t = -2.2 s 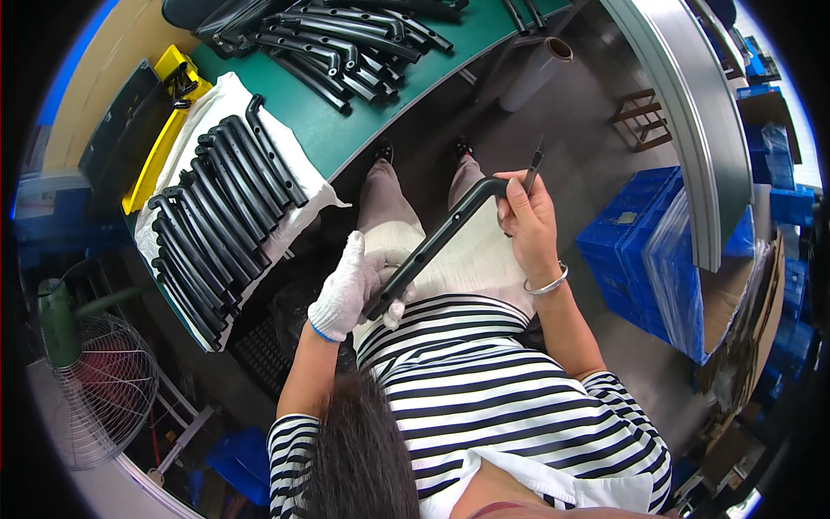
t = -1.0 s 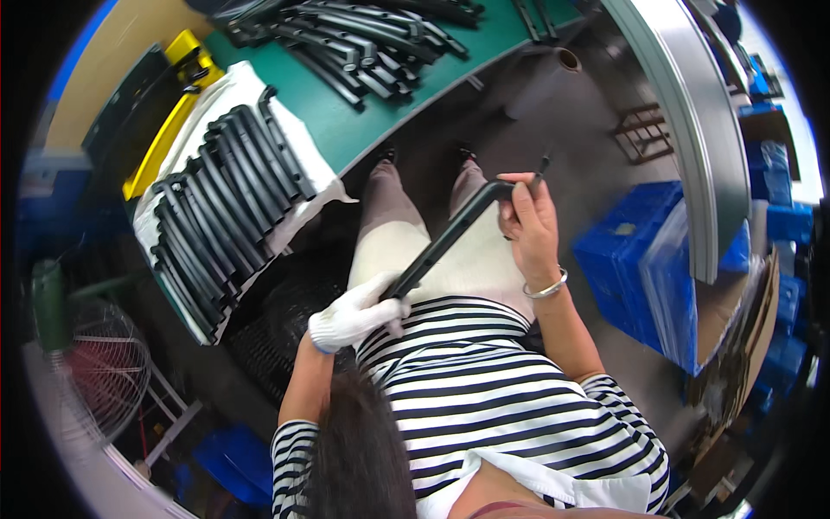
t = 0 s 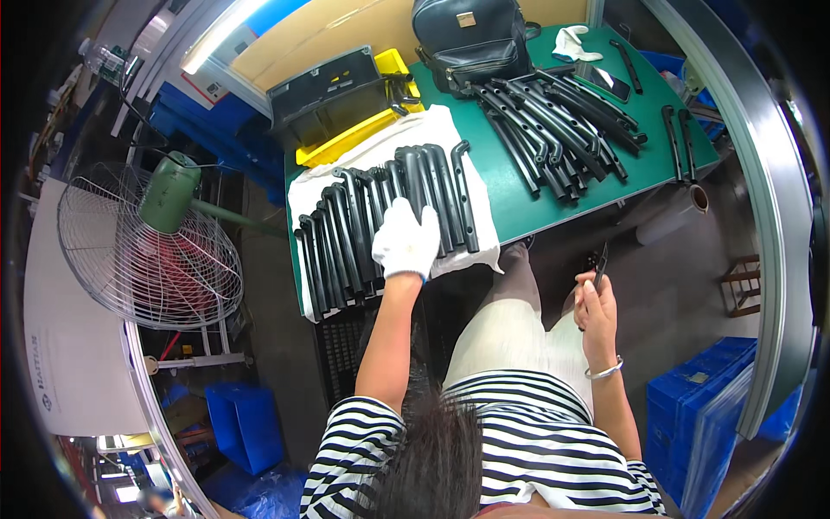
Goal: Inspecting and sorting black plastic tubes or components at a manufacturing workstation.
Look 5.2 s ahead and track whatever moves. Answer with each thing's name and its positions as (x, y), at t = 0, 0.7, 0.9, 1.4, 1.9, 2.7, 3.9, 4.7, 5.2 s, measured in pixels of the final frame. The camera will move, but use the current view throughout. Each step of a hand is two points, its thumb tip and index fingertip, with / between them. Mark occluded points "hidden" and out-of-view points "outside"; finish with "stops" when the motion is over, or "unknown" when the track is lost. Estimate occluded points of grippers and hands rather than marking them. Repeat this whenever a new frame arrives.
small trimming knife: (600, 271) (618, 299) (616, 300) (617, 316) (620, 287) (610, 311) (635, 315) (648, 316) (624, 318)
bent black plastic tube: (411, 223) (440, 196) hidden hidden hidden hidden hidden hidden hidden
bent black plastic tube: hidden hidden hidden (487, 135) (546, 336) (534, 347) (537, 339) (571, 334) (543, 330)
left hand: (429, 209)/(407, 213) (465, 160)/(442, 152) (521, 119)/(511, 137) (496, 124)/(501, 132) (543, 302)/(554, 294) (563, 321)/(562, 333) (558, 336)/(551, 342) (522, 348)/(516, 334) (458, 292)/(499, 315)
right hand: (588, 283)/(580, 279) (606, 304)/(601, 306) (603, 311)/(601, 314) (595, 307)/(599, 325) (605, 283)/(579, 297) (612, 314)/(601, 312) (635, 312)/(629, 321) (624, 311)/(626, 311) (609, 313)/(602, 330)

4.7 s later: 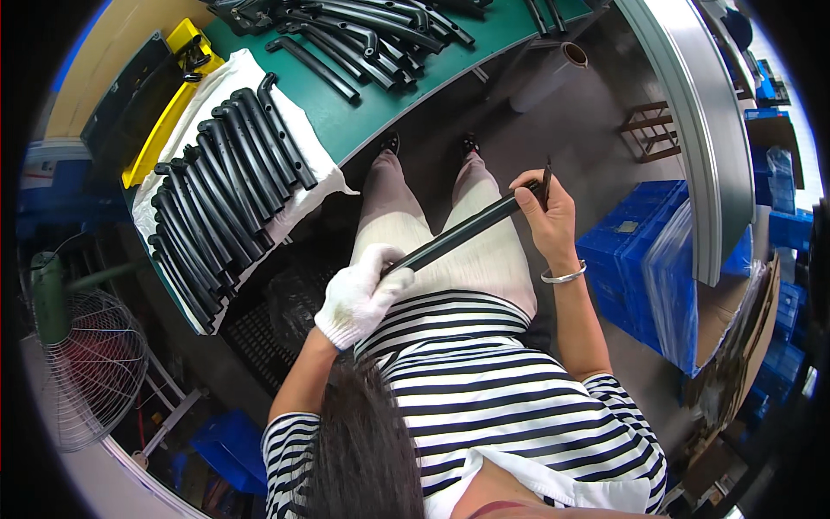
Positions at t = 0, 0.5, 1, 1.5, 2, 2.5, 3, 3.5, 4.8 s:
small trimming knife: (546, 187) (518, 196) (515, 189) (511, 170) (513, 178) (516, 191) (510, 203) (469, 204) (520, 196)
bent black plastic tube: (456, 236) (421, 243) (415, 240) (427, 254) (263, 147) (261, 142) hidden hidden hidden
bent black plastic tube: (316, 66) (316, 66) (316, 66) (316, 66) (316, 66) (316, 66) (292, 64) (419, 300) (416, 288)
left hand: (404, 273)/(394, 258) (305, 243)/(361, 247) (317, 232)/(333, 221) (421, 269)/(419, 246) (281, 131)/(264, 148) (325, 73)/(300, 82) (331, 86)/(324, 87) (460, 240)/(467, 255) (452, 227)/(447, 221)
right hand: (513, 189)/(517, 188) (496, 195)/(496, 216) (496, 191)/(498, 218) (504, 173)/(494, 204) (503, 185)/(495, 204) (506, 197)/(501, 214) (496, 204)/(490, 219) (455, 207)/(458, 213) (503, 204)/(507, 200)

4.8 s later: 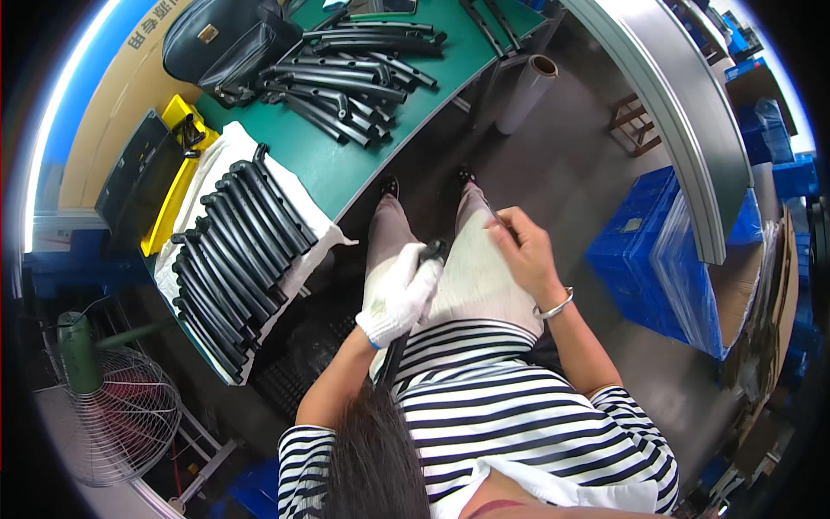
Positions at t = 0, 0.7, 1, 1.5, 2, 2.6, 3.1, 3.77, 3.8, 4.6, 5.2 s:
small trimming knife: (501, 223) (520, 190) (502, 210) (519, 213) (531, 202) (492, 205) (503, 200) (508, 223) (509, 222) (515, 233) (488, 233)
bent black plastic tube: (405, 324) (447, 262) (415, 270) (434, 257) (438, 260) (426, 299) (274, 250) (244, 225) (245, 222) hidden hidden
left hand: (439, 264)/(437, 258) (374, 259)/(395, 274) (301, 275)/(340, 267) (347, 266)/(365, 276) (358, 268)/(381, 310) (439, 269)/(449, 292) (279, 225)/(264, 240) (253, 195)/(223, 211) (252, 193)/(221, 206) (320, 84)/(304, 100) (260, 122)/(271, 118)
right hand: (486, 234)/(490, 229) (501, 198)/(507, 212) (485, 221)/(491, 236) (512, 213)/(500, 225) (520, 208)/(492, 213) (462, 215)/(469, 216) (490, 203)/(485, 222) (498, 222)/(494, 238) (498, 222)/(494, 238) (506, 233)/(502, 247) (476, 229)/(467, 246)

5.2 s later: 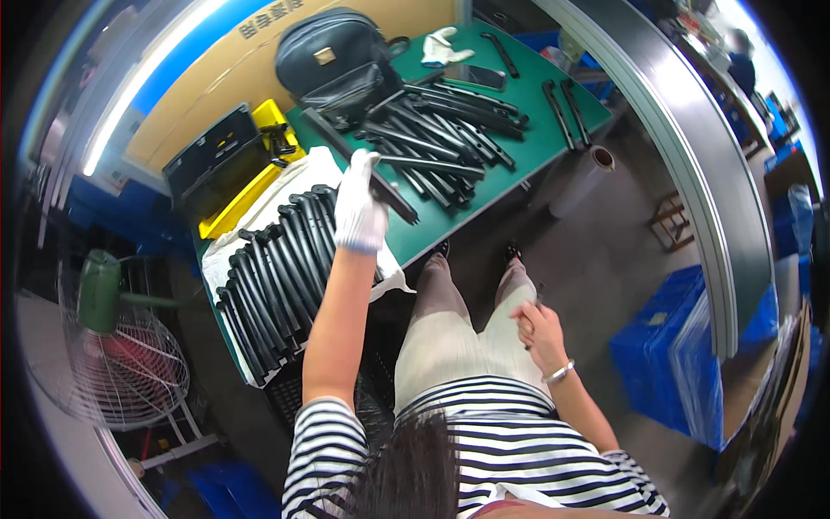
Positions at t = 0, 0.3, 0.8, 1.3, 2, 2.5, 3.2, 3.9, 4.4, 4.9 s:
small trimming knife: (533, 308) (509, 255) (537, 272) (556, 261) (574, 260) (581, 267) (578, 273) (574, 299) (605, 296) (559, 269)
bent black plastic tube: (361, 167) (443, 304) (479, 340) (489, 332) (517, 316) (517, 319) (539, 331) (526, 336) (524, 346) (508, 357)
left hand: (359, 158)/(369, 157) (439, 312)/(435, 289) (422, 326)/(451, 333) (443, 327)/(481, 345) (488, 356)/(482, 346) (484, 360)/(473, 348) (503, 336)/(510, 342) (507, 339)/(510, 345) (501, 354)/(504, 363) (485, 315)/(513, 359)
right hand: (524, 301)/(513, 316) (500, 263)/(472, 270) (528, 281)/(509, 293) (548, 267)/(526, 278) (571, 266)/(540, 265) (571, 272)/(548, 266) (582, 281)/(569, 275) (572, 306)/(582, 306) (603, 289)/(599, 303) (550, 283)/(546, 291)

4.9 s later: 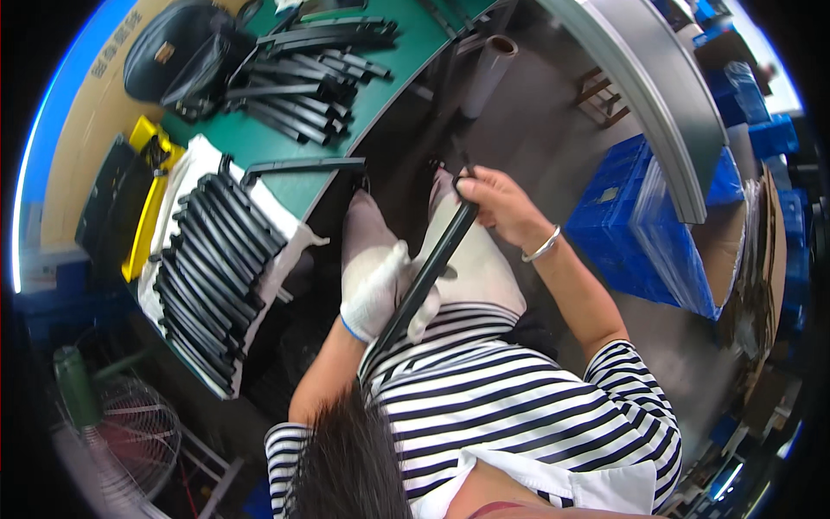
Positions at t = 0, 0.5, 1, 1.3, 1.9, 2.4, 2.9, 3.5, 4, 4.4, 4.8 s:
small trimming knife: (466, 165) (442, 177) (350, 135) (364, 153) (416, 188) (421, 223) (426, 180) (442, 184) (444, 190) (456, 179) (445, 175)
bent black plastic tube: (423, 284) (408, 272) (274, 257) (266, 213) (254, 183) stops
bent black plastic tube: (302, 165) (302, 165) (300, 166) (310, 142) (364, 178) (376, 214) (405, 251) (398, 272) (400, 275) (402, 275) (414, 288)
left hand: (398, 241)/(449, 278) (433, 266)/(420, 249) (273, 227)/(269, 246) (255, 184)/(251, 201) (278, 149)/(266, 157) (382, 211)/(393, 213) (393, 244)/(428, 249) (413, 250)/(412, 262) (414, 255)/(413, 267) (418, 266)/(419, 273) (412, 247)/(445, 286)
right hand: (459, 183)/(459, 193) (431, 192)/(427, 205) (346, 166)/(353, 149) (354, 165)/(368, 161) (415, 205)/(396, 228) (422, 238)/(412, 256) (412, 199)/(398, 205) (448, 192)/(455, 189) (451, 198)/(461, 191) (473, 180)/(481, 179) (439, 196)/(440, 212)

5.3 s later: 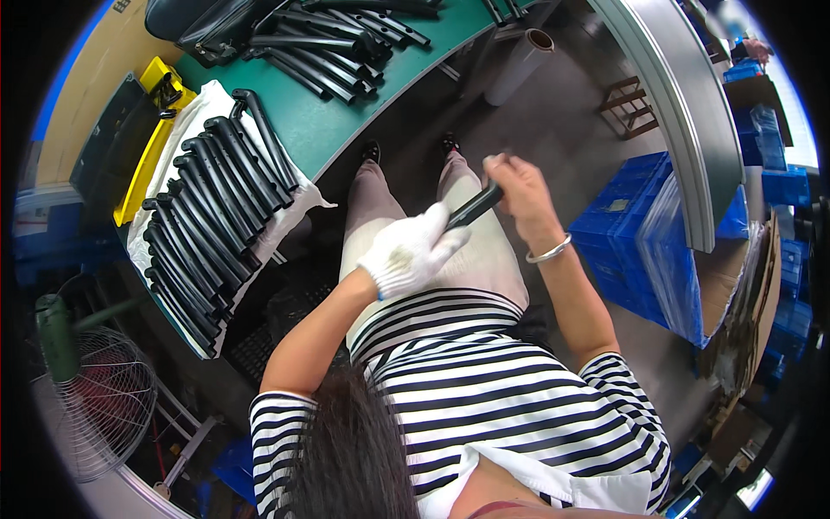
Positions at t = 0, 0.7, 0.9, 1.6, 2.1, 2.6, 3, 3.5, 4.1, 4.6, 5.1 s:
small trimming knife: (504, 161) (528, 148) (521, 159) (467, 150) (482, 172) (493, 193) (482, 191) (460, 122) (468, 155) (457, 190) (460, 203)
bent black plastic tube: (447, 226) (437, 224) (426, 228) (234, 162) (232, 172) hidden hidden hidden hidden hidden hidden
bent black plastic tube: hidden hidden hidden hidden hidden hidden (288, 70) (385, 223) (408, 257) (400, 273) (403, 278)
left hand: (462, 234)/(443, 229) (342, 240)/(369, 238) (334, 249)/(330, 227) (244, 153)/(230, 173) (230, 145)/(218, 155) (302, 31)/(287, 54) (280, 48)/(287, 56) (370, 193)/(410, 210) (409, 217)/(435, 237) (415, 212)/(434, 233) (420, 212)/(437, 233)
right hand: (487, 159)/(488, 177) (514, 156)/(504, 177) (506, 164)/(497, 186) (459, 160)/(449, 170) (474, 180)/(467, 194) (484, 205)/(477, 219) (473, 203)/(471, 209) (450, 133)/(428, 136) (426, 176)/(427, 165) (467, 199)/(470, 199) (467, 211)/(479, 206)

